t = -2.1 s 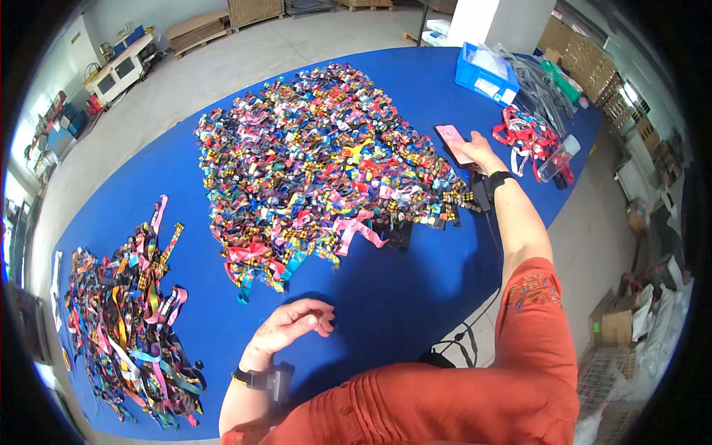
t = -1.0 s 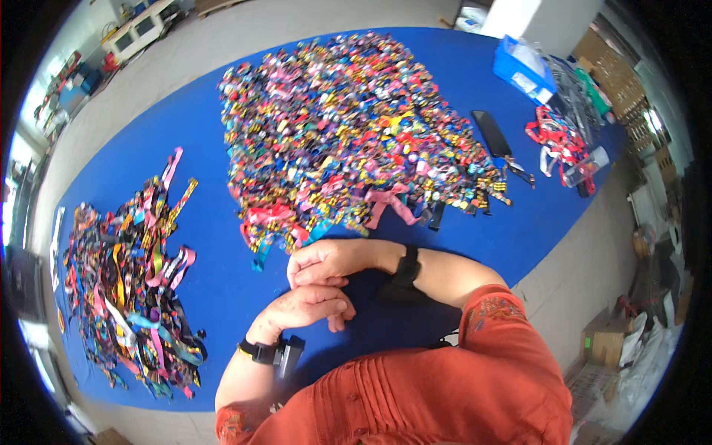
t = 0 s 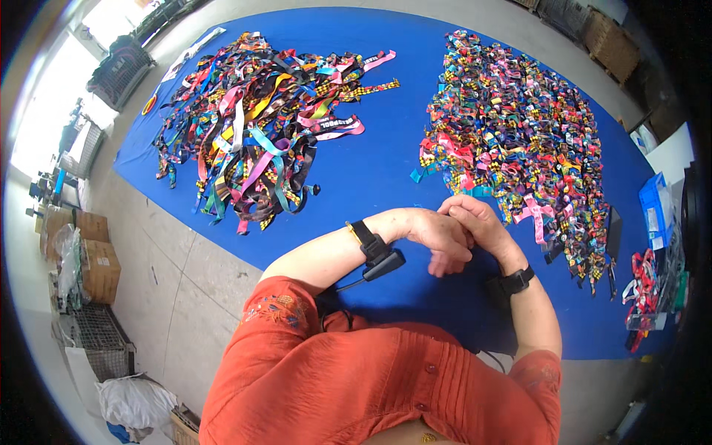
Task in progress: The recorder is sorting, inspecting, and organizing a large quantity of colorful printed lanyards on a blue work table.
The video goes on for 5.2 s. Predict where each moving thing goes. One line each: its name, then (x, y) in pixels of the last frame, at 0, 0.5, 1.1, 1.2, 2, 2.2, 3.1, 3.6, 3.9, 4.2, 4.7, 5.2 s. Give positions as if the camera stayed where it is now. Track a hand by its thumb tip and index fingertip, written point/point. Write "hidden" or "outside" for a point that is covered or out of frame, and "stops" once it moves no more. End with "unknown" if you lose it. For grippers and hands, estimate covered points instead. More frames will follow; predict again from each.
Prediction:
yellow and black checkered lanyard: (356, 93) (356, 93) (356, 93) (356, 93) (356, 93) (356, 93) (376, 91) (369, 95) (361, 103) (379, 150) (386, 170) (453, 223)
left hand: (469, 256)/(456, 270) (406, 129)/(405, 134) (339, 110)/(330, 100) (342, 110)/(334, 95) (366, 114)/(361, 100) (364, 113)/(359, 99) (373, 94)/(368, 84) (369, 94)/(364, 94) (402, 105)/(399, 106) (436, 177)/(435, 175) (464, 215)/(461, 211) (397, 204)/(390, 208)
right hand: (453, 207)/(442, 211) (442, 219)/(433, 216) (442, 220)/(432, 217) (443, 220)/(433, 218) (445, 223)/(434, 219) (444, 224)/(433, 219) (443, 223)/(432, 219) (441, 221)/(429, 217) (442, 221)/(432, 215) (454, 207)/(453, 180) (470, 219)/(469, 199) (542, 257)/(545, 262)

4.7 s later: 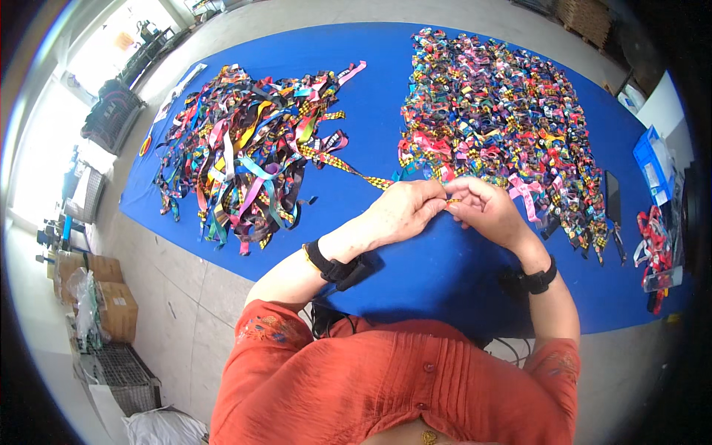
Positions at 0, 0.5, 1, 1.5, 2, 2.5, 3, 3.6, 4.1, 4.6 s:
yellow and black checkered lanyard: (362, 176) (436, 216) (437, 227) (435, 229) (437, 229) (430, 232) (435, 233) (439, 233) (437, 234) (433, 236)
left hand: (444, 205)/(441, 202) (380, 206)/(375, 212) (354, 210)/(342, 212) (335, 202)/(326, 188) (396, 293)/(375, 276) (144, 255)/(140, 256) (142, 256)/(148, 269) (124, 240)/(146, 271) (129, 220)/(149, 246) (204, 109)/(226, 154)
right hand: (451, 208)/(447, 189) (536, 233)/(539, 237) (532, 246)/(541, 248) (539, 236)/(550, 238) (486, 245)/(499, 252) (489, 244)/(508, 256) (489, 239)/(508, 252) (489, 239)/(506, 253) (489, 239)/(505, 253) (481, 244)/(503, 256)

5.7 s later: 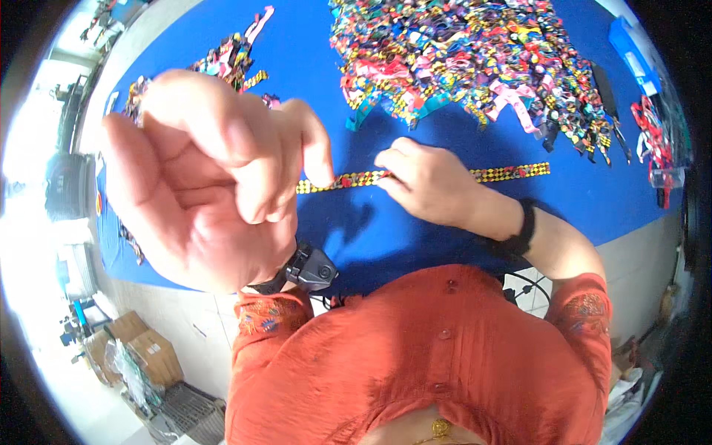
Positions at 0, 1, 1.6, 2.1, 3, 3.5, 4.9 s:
yellow and black checkered lanyard: (417, 176) (451, 110) (438, 120) (429, 105) (430, 134) (442, 145) (414, 115)
left hand: (105, 125)/(231, 143) (432, 101)/(435, 91) (422, 103)/(424, 94) (418, 95)/(427, 85) (429, 108)/(434, 117) (447, 126)/(450, 131) (389, 77)/(407, 92)
right hand: (390, 183)/(391, 174) (468, 97)/(451, 79) (438, 102)/(427, 77) (433, 104)/(421, 61) (434, 122)/(434, 78) (443, 111)/(445, 107) (444, 124)/(432, 110)

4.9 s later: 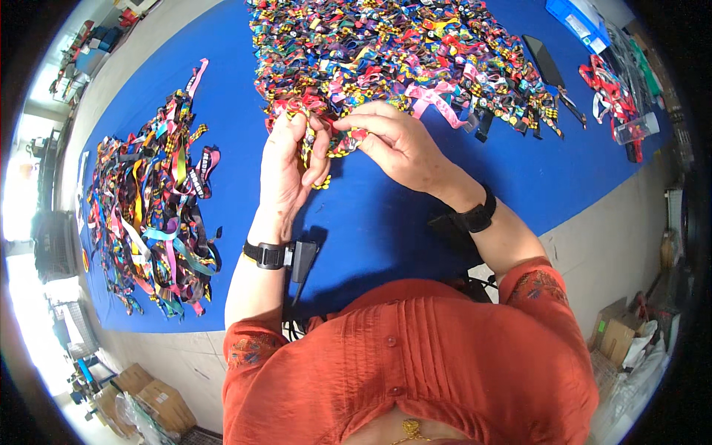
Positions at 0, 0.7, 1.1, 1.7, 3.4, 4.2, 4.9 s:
yellow and black checkered lanyard: (325, 142) (352, 147) (350, 150) (355, 149) (344, 133) (348, 132) (348, 129)
left hand: (291, 114)/(313, 123) (335, 135)/(351, 143) (340, 135)/(355, 143) (343, 135)/(358, 148) (317, 109)/(334, 119) (327, 114)/(339, 128) (328, 117)/(338, 127)
right hand: (358, 143)/(345, 132) (368, 131)/(363, 124) (366, 133)/(357, 132) (364, 135)/(365, 143) (368, 113)/(372, 128) (365, 116)/(367, 127) (369, 113)/(366, 112)

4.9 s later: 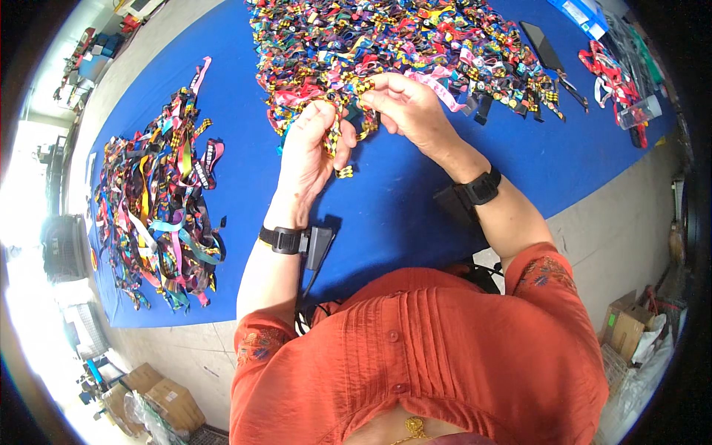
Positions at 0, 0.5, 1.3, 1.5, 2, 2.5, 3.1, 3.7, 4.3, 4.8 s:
yellow and black checkered lanyard: (348, 113) (350, 121) (359, 126) (356, 122) (350, 134) (355, 127) (357, 125) (365, 127) (369, 118) (361, 104)
left hand: (328, 102)/(338, 113) (341, 109)/(339, 115) (353, 113)/(351, 118) (347, 111)/(345, 120) (338, 108)/(337, 114) (352, 122)/(338, 118) (356, 127)/(346, 124) (352, 132)/(353, 128) (362, 133)/(369, 123) (357, 124)/(355, 115)
right hand: (368, 97)/(365, 98) (360, 113)/(359, 103) (360, 109)/(363, 115) (359, 109)/(363, 109) (365, 122)/(358, 118) (367, 121)/(360, 110) (367, 117)/(361, 108) (371, 109)/(362, 122) (372, 100)/(370, 112) (374, 89)/(371, 100)

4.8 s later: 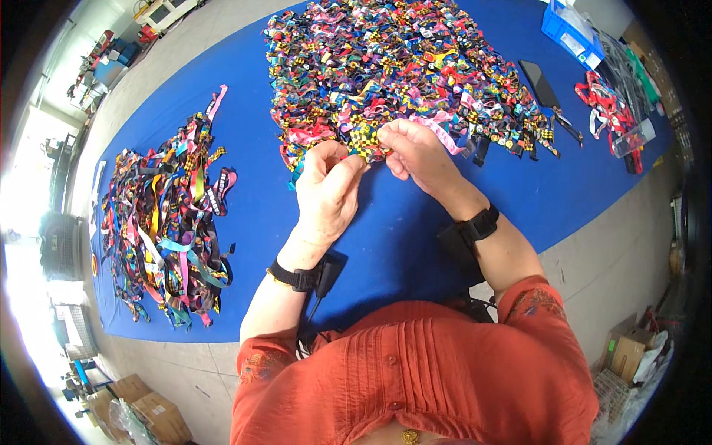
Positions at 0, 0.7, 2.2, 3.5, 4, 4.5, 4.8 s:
yellow and black checkered lanyard: (367, 147) (355, 138) (379, 180) (363, 169) (361, 172) (367, 167) (372, 167)
left hand: (363, 166)/(361, 158) (327, 143)/(331, 133) (381, 177)/(381, 174) (360, 161)/(358, 157) (362, 164)/(359, 159) (364, 164)/(360, 157) (372, 165)/(358, 147)
right hand: (380, 133)/(376, 142) (389, 127)/(386, 127) (370, 156)/(369, 158) (375, 153)/(376, 151) (370, 158)/(369, 150) (373, 150)/(373, 154) (377, 161)/(379, 159)

